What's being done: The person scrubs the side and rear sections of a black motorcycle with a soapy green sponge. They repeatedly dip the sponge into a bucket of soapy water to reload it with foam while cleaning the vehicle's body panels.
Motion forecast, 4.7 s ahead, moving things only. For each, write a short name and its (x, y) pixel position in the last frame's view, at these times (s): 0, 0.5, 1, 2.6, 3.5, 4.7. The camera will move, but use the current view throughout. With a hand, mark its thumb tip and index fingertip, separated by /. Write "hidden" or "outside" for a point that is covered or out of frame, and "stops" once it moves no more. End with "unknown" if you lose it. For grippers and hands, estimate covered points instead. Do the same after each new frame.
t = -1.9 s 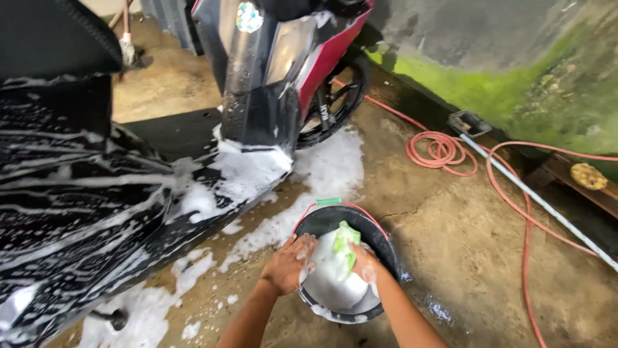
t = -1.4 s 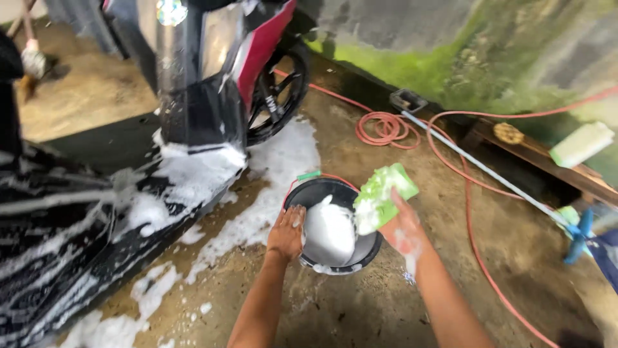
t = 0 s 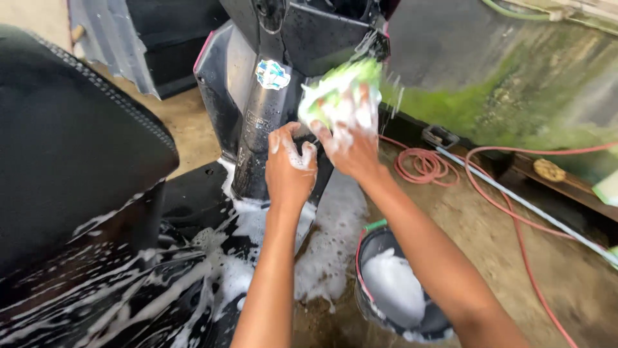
green soapy sponge: (340, 94) (320, 41) (340, 61) outside outside (334, 27)
left hand: (307, 149)/(297, 130) (301, 161)/(293, 132) (292, 188)/(288, 147) (299, 198)/(279, 154) (291, 205)/(277, 155) (298, 206)/(277, 157)
right hand: (318, 126)/(325, 110) (323, 64)/(316, 50) (346, 88)/(334, 69) outside (386, 15)/outside (348, 25)/(345, 38)

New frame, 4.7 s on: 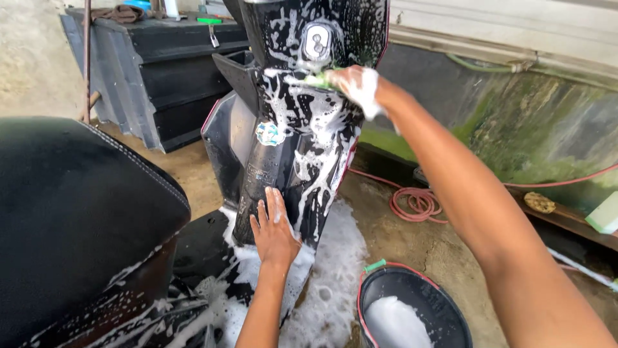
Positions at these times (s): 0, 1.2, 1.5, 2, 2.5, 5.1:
green soapy sponge: (321, 80) (328, 32) (333, 52) (285, 55) (294, 126) (346, 128)
left hand: (296, 237)/(275, 192) (294, 237)/(281, 189) (295, 236)/(281, 191) (289, 234)/(277, 187) (289, 229)/(277, 186) (290, 220)/(276, 179)
right hand: (332, 78)/(330, 89) (314, 48)/(324, 8) (338, 58)/(325, 47) (296, 89)/(286, 71) (311, 144)/(286, 133) (348, 138)/(350, 124)

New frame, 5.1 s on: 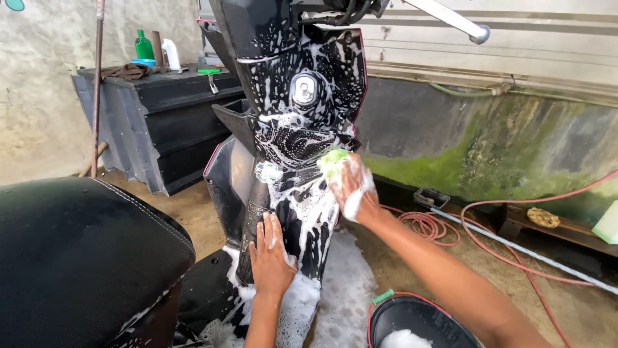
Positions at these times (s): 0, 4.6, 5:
green soapy sponge: (335, 166) (300, 288) (377, 313)
left hand: (289, 258)/(272, 218) (289, 305)/(277, 268) (348, 320)/(351, 290)
right hand: (338, 176)/(338, 163) (311, 296)/(305, 288) (379, 323)/(375, 303)

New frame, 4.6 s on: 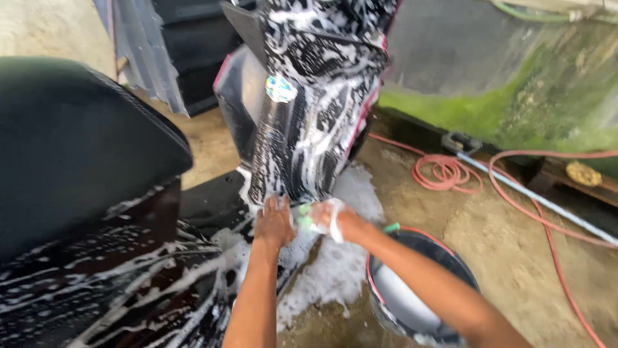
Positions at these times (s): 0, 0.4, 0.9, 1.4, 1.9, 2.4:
green soapy sponge: (309, 217) (384, 245) (404, 294) (399, 229) (408, 205) (406, 201)
left hand: (296, 232)/(286, 197) (353, 249)/(359, 222) (379, 322)/(388, 285) (374, 273)/(386, 248) (362, 254)/(379, 209) (372, 223)/(383, 206)
right hand: (319, 225)/(314, 217) (385, 253)/(384, 236) (397, 260)/(403, 247) (397, 233)/(404, 225) (409, 204)/(414, 200) (406, 204)/(411, 198)

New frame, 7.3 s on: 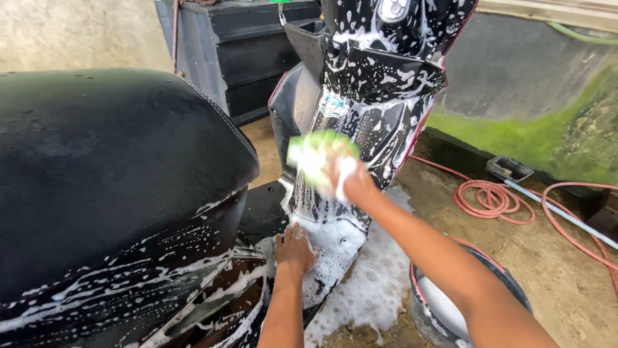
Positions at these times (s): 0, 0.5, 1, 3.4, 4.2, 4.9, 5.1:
green soapy sponge: (322, 157) (306, 199) (343, 110) (338, 111) (329, 137) (330, 118) (322, 113)
left hand: (318, 247)/(303, 231) (319, 249)/(304, 231) (317, 244)/(298, 229) (303, 237)/(292, 221) (346, 155)/(327, 136) (354, 128)/(340, 105) (339, 120)/(319, 102)
right hand: (331, 160)/(330, 156) (323, 204)/(302, 194) (330, 159)/(333, 114) (329, 157)/(325, 123) (362, 158)/(355, 142) (375, 140)/(367, 134) (378, 141)/(369, 137)

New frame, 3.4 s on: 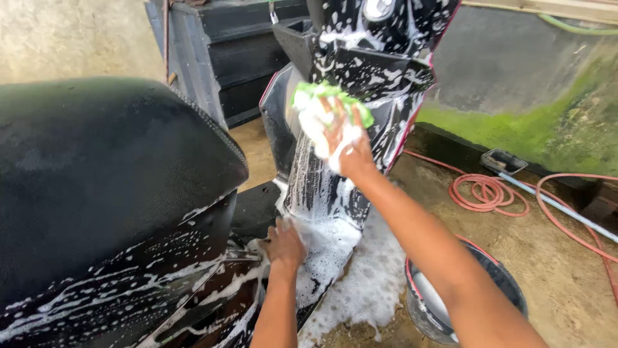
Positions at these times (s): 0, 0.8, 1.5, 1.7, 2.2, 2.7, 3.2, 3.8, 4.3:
green soapy sponge: (328, 109) (321, 135) (320, 117) (313, 112) (327, 111) (335, 117) (304, 126) (307, 127) (306, 130)
left hand: (300, 234)/(289, 219) (338, 151)/(319, 133) (344, 125)/(330, 103) (329, 118)/(309, 100) (350, 123)/(337, 108) (358, 137)/(349, 115) (330, 116)/(303, 113) (312, 125)/(294, 111) (308, 132)/(293, 121)
right hand: (322, 155)/(316, 121) (353, 154)/(345, 139) (365, 136)/(357, 130) (368, 137)/(359, 133) (375, 133)/(364, 131) (376, 133)/(364, 132) (375, 129)/(363, 131) (378, 130)/(365, 134) (378, 129)/(366, 135)

